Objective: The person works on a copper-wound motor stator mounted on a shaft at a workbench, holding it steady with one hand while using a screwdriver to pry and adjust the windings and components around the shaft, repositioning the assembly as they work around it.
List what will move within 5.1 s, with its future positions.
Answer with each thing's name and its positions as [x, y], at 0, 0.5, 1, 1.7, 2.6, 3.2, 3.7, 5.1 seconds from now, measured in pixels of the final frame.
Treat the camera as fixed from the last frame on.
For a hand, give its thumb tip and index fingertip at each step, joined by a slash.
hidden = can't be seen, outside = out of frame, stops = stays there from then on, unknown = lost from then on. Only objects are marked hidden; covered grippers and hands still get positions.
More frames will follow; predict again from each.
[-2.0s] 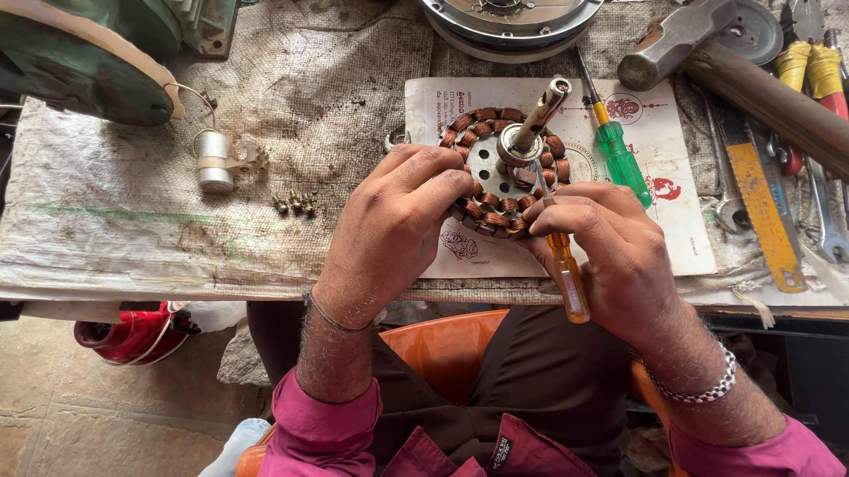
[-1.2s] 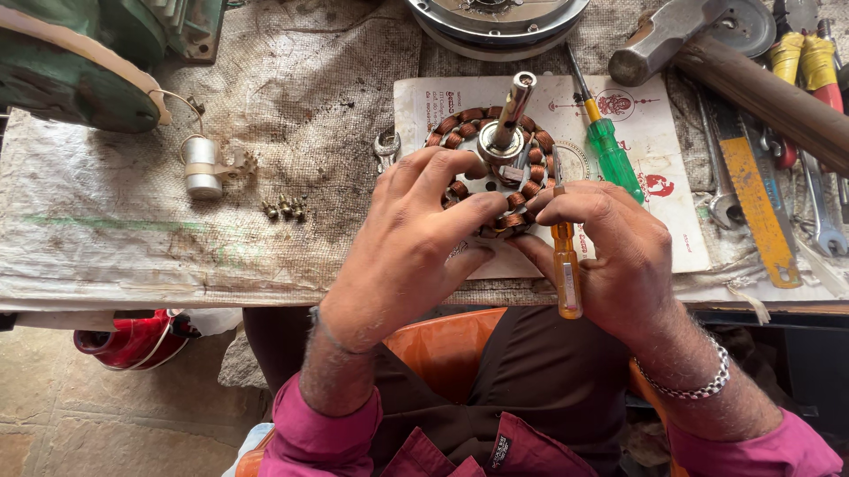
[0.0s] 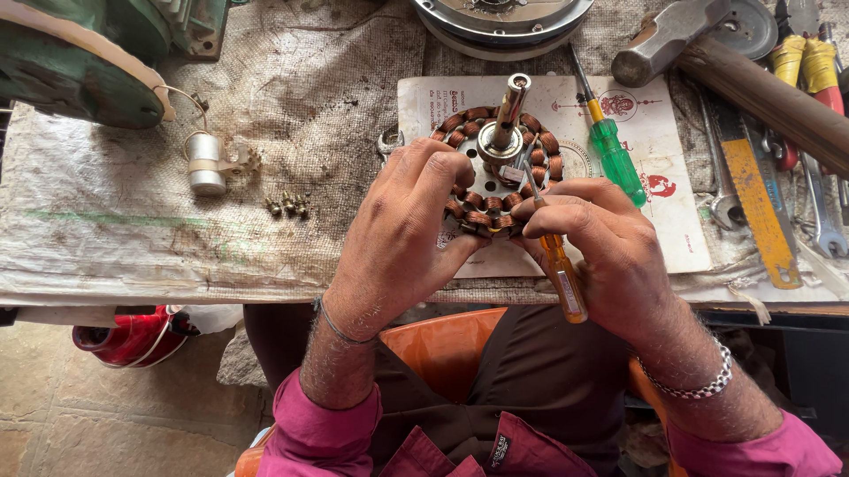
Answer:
orange-handled screwdriver: [554, 246] [557, 245] [552, 246] [555, 244] [556, 242] [596, 238] [563, 241] [561, 241]
left hand: [474, 244]/[463, 176] [485, 245]/[454, 118] [484, 251]/[458, 113] [485, 247]/[456, 111] [482, 245]/[459, 113] [482, 242]/[466, 120] [461, 241]/[453, 123] [467, 240]/[451, 119]
right hand: [529, 243]/[534, 226] [522, 241]/[540, 223] [531, 243]/[534, 226] [529, 243]/[536, 224] [530, 240]/[540, 222] [539, 238]/[590, 207] [522, 246]/[547, 218] [525, 241]/[543, 218]

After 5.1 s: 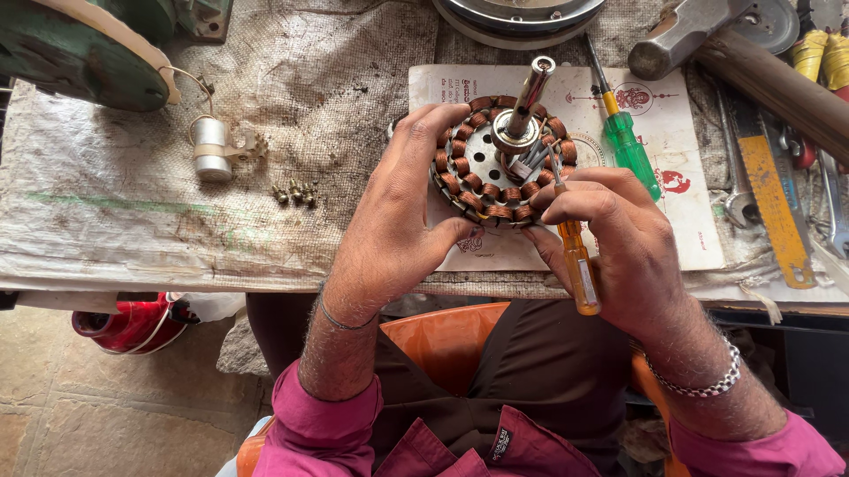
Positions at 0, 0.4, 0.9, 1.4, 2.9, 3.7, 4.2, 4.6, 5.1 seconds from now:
orange-handled screwdriver: [570, 236] [571, 236] [563, 243] [553, 243] stops
left hand: [475, 232]/[464, 108] [472, 231]/[460, 107] [476, 241]/[457, 106] [480, 226]/[455, 99] [488, 225]/[457, 95] stops
right hand: [533, 235]/[554, 211] [530, 233]/[555, 210] [527, 232]/[545, 212] [544, 232]/[540, 214] [530, 235]/[539, 208] [531, 235]/[536, 206] [529, 234]/[538, 209] stops

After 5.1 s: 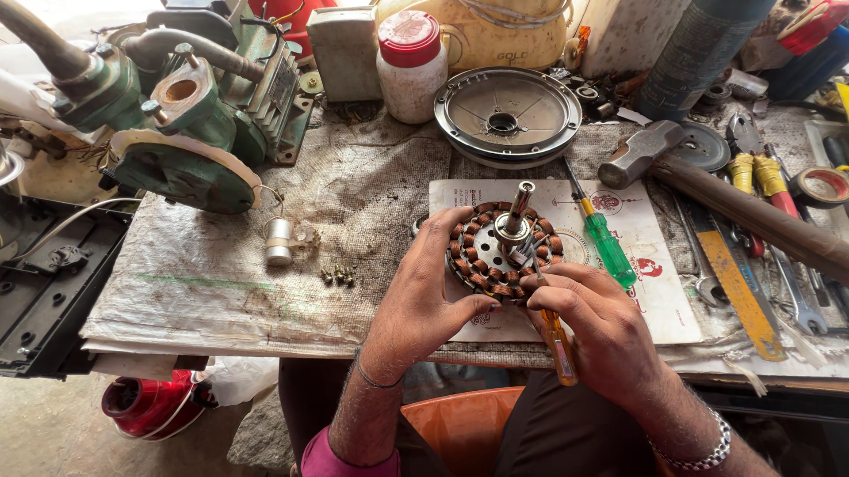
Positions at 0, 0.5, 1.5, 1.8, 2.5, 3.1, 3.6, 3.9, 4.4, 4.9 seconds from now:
left hand: [497, 307]/[469, 207] [507, 310]/[502, 260] [515, 311]/[526, 257] [513, 310]/[523, 251] [504, 313]/[510, 249] [501, 311]/[506, 249] [502, 312]/[507, 251] [501, 309]/[507, 250] [504, 319]/[519, 256] [496, 308]/[510, 275]

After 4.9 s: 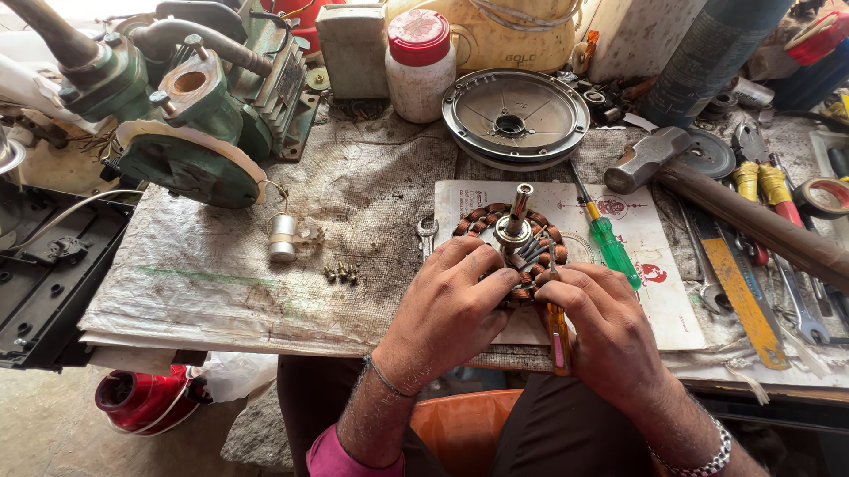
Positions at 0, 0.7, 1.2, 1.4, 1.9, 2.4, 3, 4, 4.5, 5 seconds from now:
left hand: [499, 310]/[515, 277] [507, 309]/[523, 283] [509, 304]/[533, 281] [509, 304]/[531, 283] [507, 304]/[531, 283] [508, 304]/[533, 282] [507, 305]/[537, 276] stops

